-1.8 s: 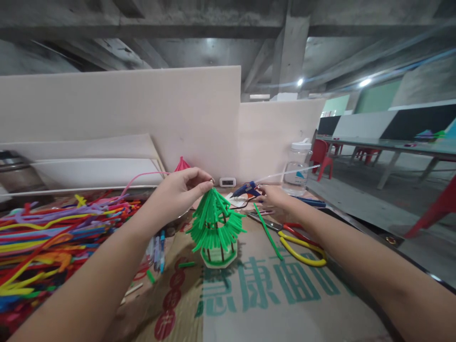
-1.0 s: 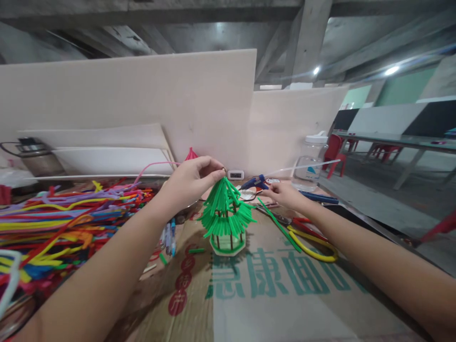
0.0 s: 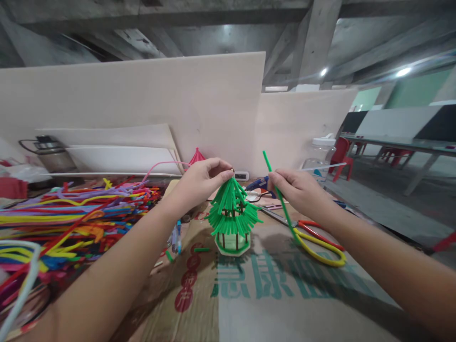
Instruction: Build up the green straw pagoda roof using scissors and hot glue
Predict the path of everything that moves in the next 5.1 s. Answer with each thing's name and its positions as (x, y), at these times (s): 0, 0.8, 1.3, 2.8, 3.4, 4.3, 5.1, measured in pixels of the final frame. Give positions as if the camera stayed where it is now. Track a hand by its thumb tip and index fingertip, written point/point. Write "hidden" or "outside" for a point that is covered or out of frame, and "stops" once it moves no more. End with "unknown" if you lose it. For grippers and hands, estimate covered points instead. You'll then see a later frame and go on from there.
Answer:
long green pipe cleaner: (282, 200) (274, 226) (273, 228) (273, 236) (243, 242) (233, 244) (240, 237)
left hand: (235, 173)/(233, 174) (230, 164)/(231, 163) (233, 168)/(232, 169) (237, 176)/(238, 179) (238, 178)/(237, 180) stops
right hand: (268, 173)/(269, 191) (248, 187)/(256, 202) (245, 191)/(251, 204) (245, 193)/(252, 203) (242, 196)/(255, 209) (238, 225)/(250, 239) (246, 187)/(237, 186)

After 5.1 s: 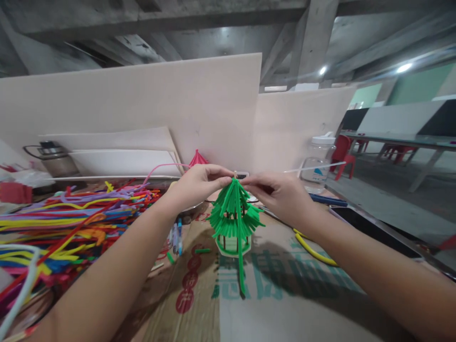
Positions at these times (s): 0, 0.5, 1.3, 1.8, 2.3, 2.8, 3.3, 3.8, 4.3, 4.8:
green pipe-cleaner pagoda: (234, 218) (234, 218) (234, 219) (234, 218) (234, 218) (230, 216) (225, 218) (248, 205) (246, 209) (246, 212)
long green pipe cleaner: (239, 237) (239, 239) (234, 242) (231, 241) (231, 241) (227, 239) (237, 239) (270, 219) (263, 223) (252, 235)
left hand: (235, 181)/(237, 179) (233, 178)/(234, 181) (238, 194)/(235, 183) (216, 150)/(213, 172) (219, 169)/(209, 171) (226, 172)/(226, 178) (228, 172)/(221, 177) (221, 157)/(219, 173) (228, 169)/(221, 176) (233, 172)/(227, 185)
right hand: (245, 188)/(237, 187) (245, 189)/(234, 185) (245, 193)/(239, 196) (247, 185)/(251, 192) (247, 196)/(243, 192) (237, 211)/(235, 199) (235, 206)/(233, 206) (255, 196)/(251, 196) (254, 198)/(254, 199) (256, 202)/(259, 205)

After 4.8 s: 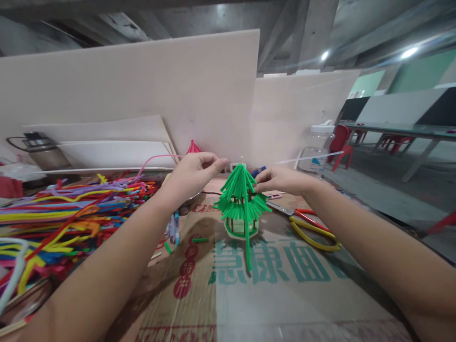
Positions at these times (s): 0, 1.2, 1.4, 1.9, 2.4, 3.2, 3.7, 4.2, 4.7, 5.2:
left hand: (227, 161)/(221, 175) (234, 145)/(231, 151) (235, 150)/(231, 156) (250, 167)/(239, 164) (252, 170)/(243, 172) stops
right hand: (251, 192)/(254, 195) (259, 166)/(255, 168) (262, 170)/(254, 169) (257, 186)/(249, 175) (252, 195)/(246, 183) (252, 188)/(254, 185) (271, 164)/(274, 178) (260, 190)/(261, 195) (290, 147)/(292, 162) (266, 189)/(257, 181)

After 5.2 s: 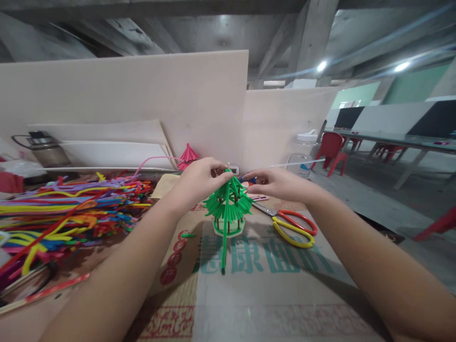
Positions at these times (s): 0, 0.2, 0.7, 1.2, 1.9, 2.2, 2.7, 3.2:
left hand: (233, 175)/(230, 176) (233, 174)/(229, 176) (231, 177)/(230, 177) (230, 164)/(230, 169) (239, 166)/(241, 168) (194, 140)/(196, 157) (204, 162)/(192, 172) (231, 160)/(233, 172)
right hand: (246, 190)/(241, 184) (238, 198)/(238, 190) (260, 155)/(262, 169) (258, 159)/(256, 172) (246, 167)/(235, 158) (265, 152)/(265, 154) (241, 183)/(236, 184) (234, 180)/(235, 148)

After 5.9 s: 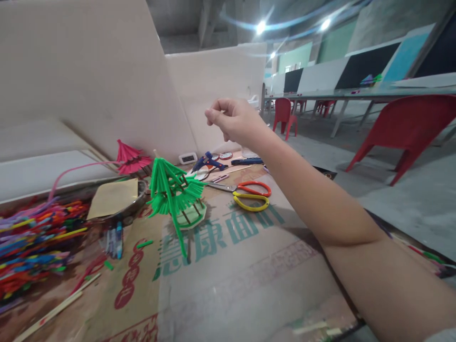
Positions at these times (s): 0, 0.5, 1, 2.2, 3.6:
green pipe-cleaner pagoda: (175, 193) (175, 193) (175, 193) (168, 204) (171, 207)
long green pipe cleaner: (174, 214) (174, 214) (174, 214) (170, 227) (195, 218)
right hand: (203, 111)/(210, 124) (198, 119)/(206, 131) (194, 143)/(187, 143) (179, 175)/(165, 172) (181, 199)/(196, 209)

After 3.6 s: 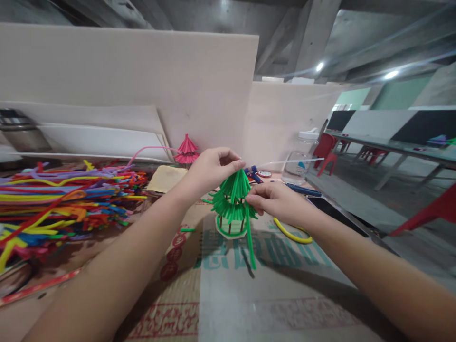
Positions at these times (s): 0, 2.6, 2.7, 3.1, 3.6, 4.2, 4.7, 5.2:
green pipe-cleaner pagoda: (234, 202) (224, 200) (224, 200) (229, 203) (230, 204) (230, 201) stops
long green pipe cleaner: (248, 220) (220, 225) (221, 226) (234, 226) (235, 227) (231, 226) (216, 241) (216, 241)
red and yellow handled scissors: (285, 228) (313, 198) (307, 211) (297, 219) (291, 219) (287, 219) (286, 221) (281, 207)
left hand: (246, 163)/(241, 168) (233, 160)/(234, 165) (235, 161)/(234, 166) (244, 161)/(241, 167) (248, 163)/(244, 167) (246, 161)/(242, 167) (241, 160)/(238, 165) (240, 160)/(236, 165)
right hand: (244, 198)/(257, 212) (299, 208)/(290, 197) (296, 221)/(290, 210) (284, 232)/(282, 221) (281, 237)/(276, 221) (272, 236)/(268, 221) (272, 238)/(276, 225) (276, 209)/(274, 205)

